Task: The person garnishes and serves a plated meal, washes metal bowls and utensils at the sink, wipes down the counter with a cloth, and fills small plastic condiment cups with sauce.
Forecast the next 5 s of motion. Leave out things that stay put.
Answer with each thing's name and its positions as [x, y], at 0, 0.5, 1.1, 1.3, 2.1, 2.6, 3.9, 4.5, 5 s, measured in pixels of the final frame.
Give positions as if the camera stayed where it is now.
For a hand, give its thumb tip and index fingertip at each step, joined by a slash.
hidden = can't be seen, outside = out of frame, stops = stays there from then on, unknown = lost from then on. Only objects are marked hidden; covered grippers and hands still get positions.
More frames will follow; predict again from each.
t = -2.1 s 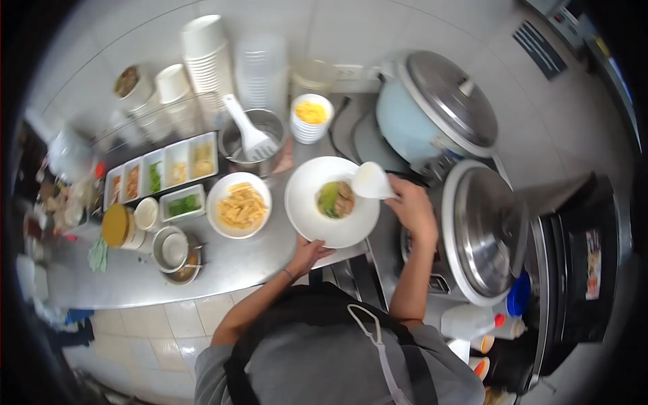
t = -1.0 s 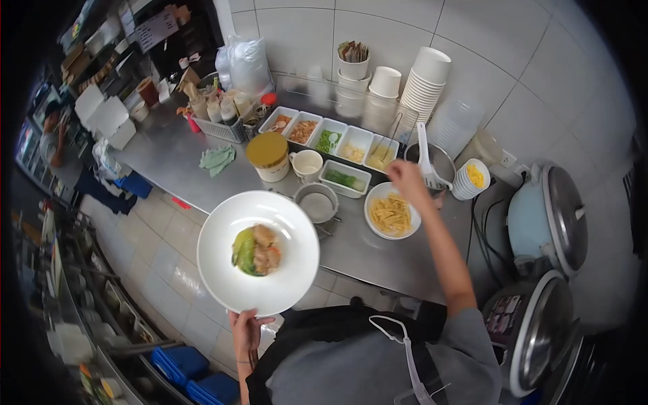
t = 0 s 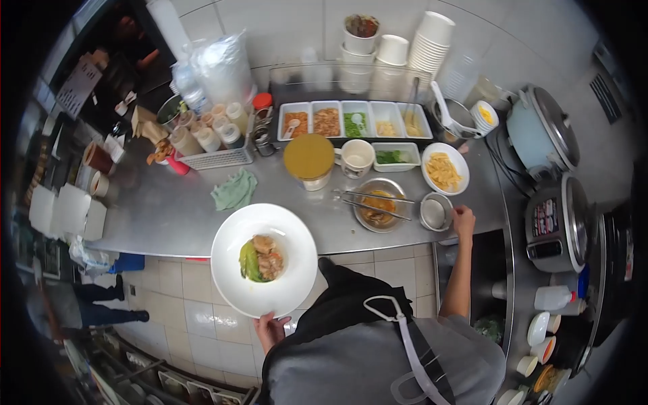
wide white plate with food: [263, 260] [252, 237] [251, 236] [256, 234] [263, 232] [260, 234] [282, 235] stops
metal tongs: [375, 202] [368, 199] [407, 208] [403, 210] [300, 196] [334, 196] [408, 219] [371, 219] [343, 241]
left hand: [268, 312]/[255, 299] [246, 287]/[237, 270] [227, 278]/[226, 259] [230, 275]/[229, 258] [244, 276]/[242, 257] [243, 279]/[241, 259] [253, 273]/[253, 257] [260, 274]/[261, 255] [258, 276]/[259, 258]
right hand: [451, 210]/[456, 207] [375, 205]/[370, 195] [392, 217]/[399, 201] [391, 217]/[397, 207] [257, 219]/[271, 208] [289, 213]/[303, 187] [389, 217]/[402, 211] [348, 223]/[366, 208] [316, 249]/[328, 229]

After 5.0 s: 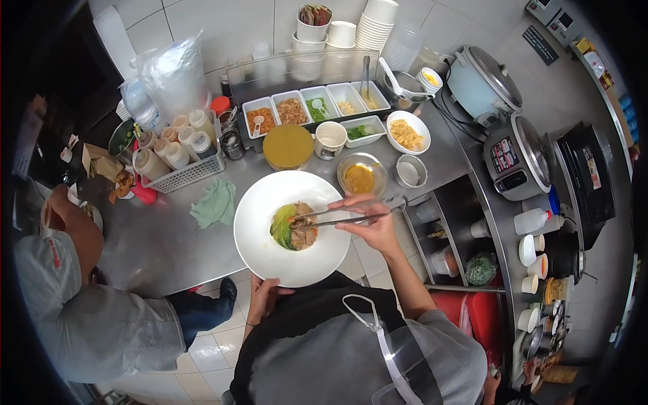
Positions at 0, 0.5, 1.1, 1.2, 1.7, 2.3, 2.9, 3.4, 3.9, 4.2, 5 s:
wide white plate with food: [292, 228] [288, 231] [279, 235] [278, 234] [279, 234] [283, 234] [283, 232] [282, 228] [283, 228] [284, 230] [296, 233]
metal tongs: [349, 214] [346, 199] [330, 247] [329, 246] [330, 215] [416, 173] [392, 176] [402, 174] [401, 178] [403, 172] [387, 171]
left hand: [277, 276]/[269, 258] [274, 280]/[265, 262] [269, 281]/[262, 263] [268, 281]/[261, 263] [268, 282]/[261, 263] [269, 284]/[262, 266] [267, 282]/[258, 265] [267, 281]/[258, 264] [267, 281]/[257, 263] [269, 281]/[256, 262] [271, 275]/[266, 257]
right hand: [341, 224]/[348, 200] [343, 203]/[351, 188] [322, 255]/[322, 241] [320, 254]/[320, 240] [335, 212]/[341, 202] [402, 174]/[414, 166] [385, 177]/[392, 169] [391, 174]/[402, 167] [392, 178]/[403, 172] [392, 177]/[404, 165] [385, 179]/[391, 177]

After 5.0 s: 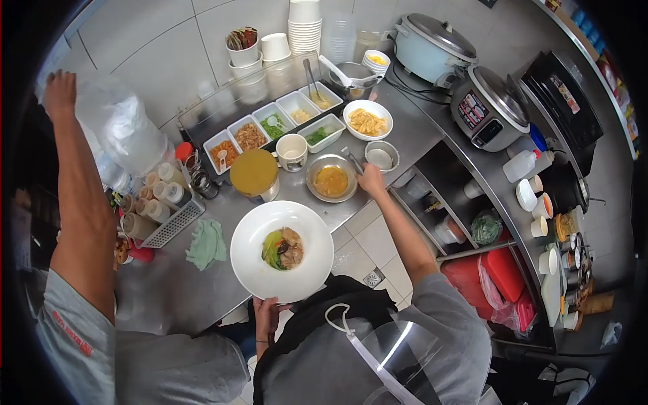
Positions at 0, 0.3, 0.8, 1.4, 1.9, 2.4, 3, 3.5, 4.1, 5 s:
wide white plate with food: [282, 251] [281, 247] [255, 250] stops
metal tongs: [356, 164] [367, 184] [374, 175] [292, 196] [270, 184] [242, 205] [245, 210] [256, 207] [253, 206] [278, 181]
metal bowl with yellow sauce: [332, 178] [332, 177] [338, 179] [259, 227] [230, 247] [219, 251] [215, 250] [212, 253] [213, 253] [219, 247]
left hand: [273, 296]/[266, 281] [273, 290]/[265, 274] [236, 287]/[224, 277] [242, 254]/[231, 239] [218, 272]/[202, 261] [208, 277]/[192, 267] [206, 275]/[190, 265] [206, 277]/[189, 268] [206, 277]/[188, 266] [210, 271]/[192, 264]
right hand: [356, 172]/[362, 168] [356, 180]/[359, 178] [364, 173]/[366, 173] [283, 202]/[285, 199] [250, 180]/[253, 180] [241, 207]/[236, 185] [244, 214]/[241, 199] [254, 209]/[252, 195] [252, 211]/[250, 192] [294, 165]/[290, 160]

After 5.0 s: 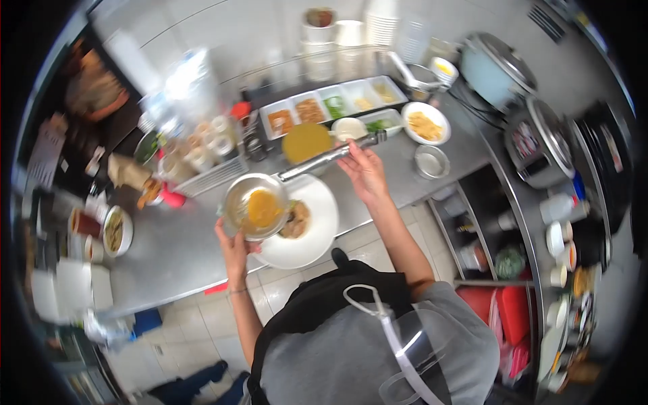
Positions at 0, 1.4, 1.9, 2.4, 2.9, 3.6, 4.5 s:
wide white plate with food: [296, 221] [296, 221] [296, 221] [296, 221] [285, 222] [237, 229] [217, 233]
metal tongs: [332, 156] [464, 81] [422, 74] [402, 70] stops
metal bowl with yellow sauce: [255, 207] [392, 163] stops
small white measuring spoon: [250, 118] [250, 118] [250, 118] [250, 118] [243, 119] [254, 106] [227, 114]
left hand: [240, 228]/[224, 216] [379, 173]/[369, 161] [371, 179]/[351, 168] [255, 263]/[245, 262] [268, 261]/[257, 243] [232, 274]/[220, 259] [224, 275]/[212, 265]
right hand: [353, 144]/[349, 139] [465, 78]/[472, 79] [411, 78]/[422, 75] [282, 80]/[282, 82] [246, 109]/[244, 109] [266, 94]/[262, 93] [243, 94]/[237, 95]

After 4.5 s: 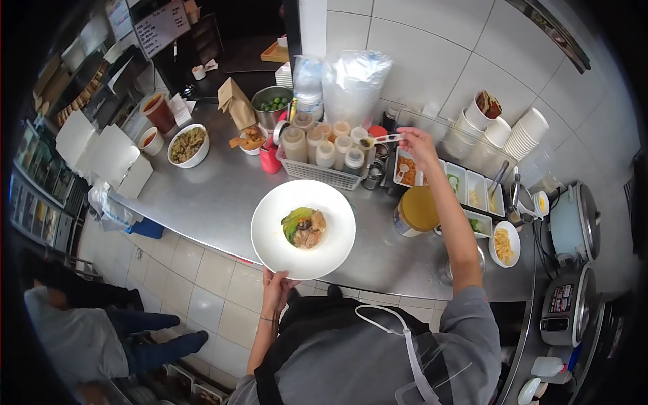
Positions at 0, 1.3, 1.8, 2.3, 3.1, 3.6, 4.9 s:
wide white plate with food: [303, 230] [250, 211] stops
small white measuring spoon: [383, 139] [279, 161] [388, 140] hidden hidden hidden hidden
squeeze bottle of dark sauce: [353, 161] [353, 161] [353, 161] [355, 161] [279, 204] [282, 200] [358, 158]
squeeze bottle of reddish sauce: [325, 154] [325, 154] [325, 154] [325, 154] [325, 154] [325, 154] [305, 132]
left hand: [286, 270]/[277, 252] [224, 239]/[224, 224] [205, 224]/[213, 224] [161, 262]/[141, 254] [175, 279]/[165, 282] [167, 166]/[160, 154] [298, 125]/[302, 105]
right hand: [404, 132]/[398, 128] [307, 164]/[305, 160] [408, 135]/[407, 133] [336, 163]/[362, 157] [262, 211]/[259, 184] [267, 211]/[254, 190] [341, 158]/[361, 150]

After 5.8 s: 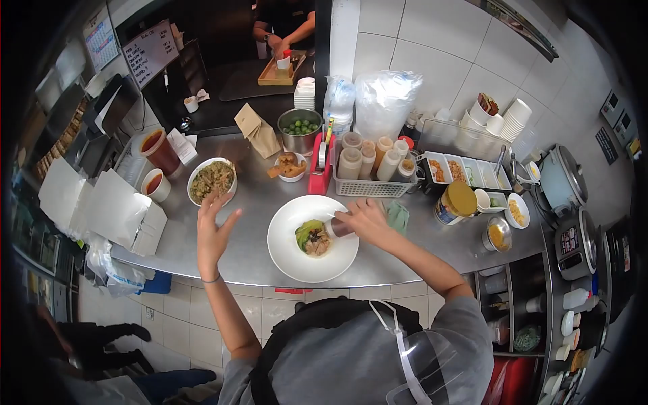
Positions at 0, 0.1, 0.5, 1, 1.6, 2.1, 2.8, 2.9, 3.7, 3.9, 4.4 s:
squeeze bottle of reddish sauce: [349, 224] [345, 221] [361, 209] [384, 162] [379, 169] stops
green cloth: [397, 217] [397, 217] [397, 217] [387, 227] [421, 244] [374, 227] [348, 227] [353, 226] [398, 257] [428, 273] [454, 306]
left hand: [238, 211]/[229, 193] [235, 215]/[228, 198] [315, 239]/[316, 231] [391, 227]/[395, 216] [418, 236]/[416, 226] [280, 211]/[278, 207] [274, 218]/[271, 217] [272, 222]/[269, 221] [416, 267]/[409, 202] [417, 279]/[432, 233] [436, 309]/[442, 298]
right hand: [353, 220]/[340, 212] [348, 217]/[336, 210] [360, 227]/[355, 198] [377, 167]/[395, 148] [429, 238]/[425, 241] [364, 208]/[367, 205] [352, 233]/[343, 234] [354, 237]/[346, 239] [409, 251]/[407, 247] [438, 280]/[437, 275] [470, 313]/[472, 306]

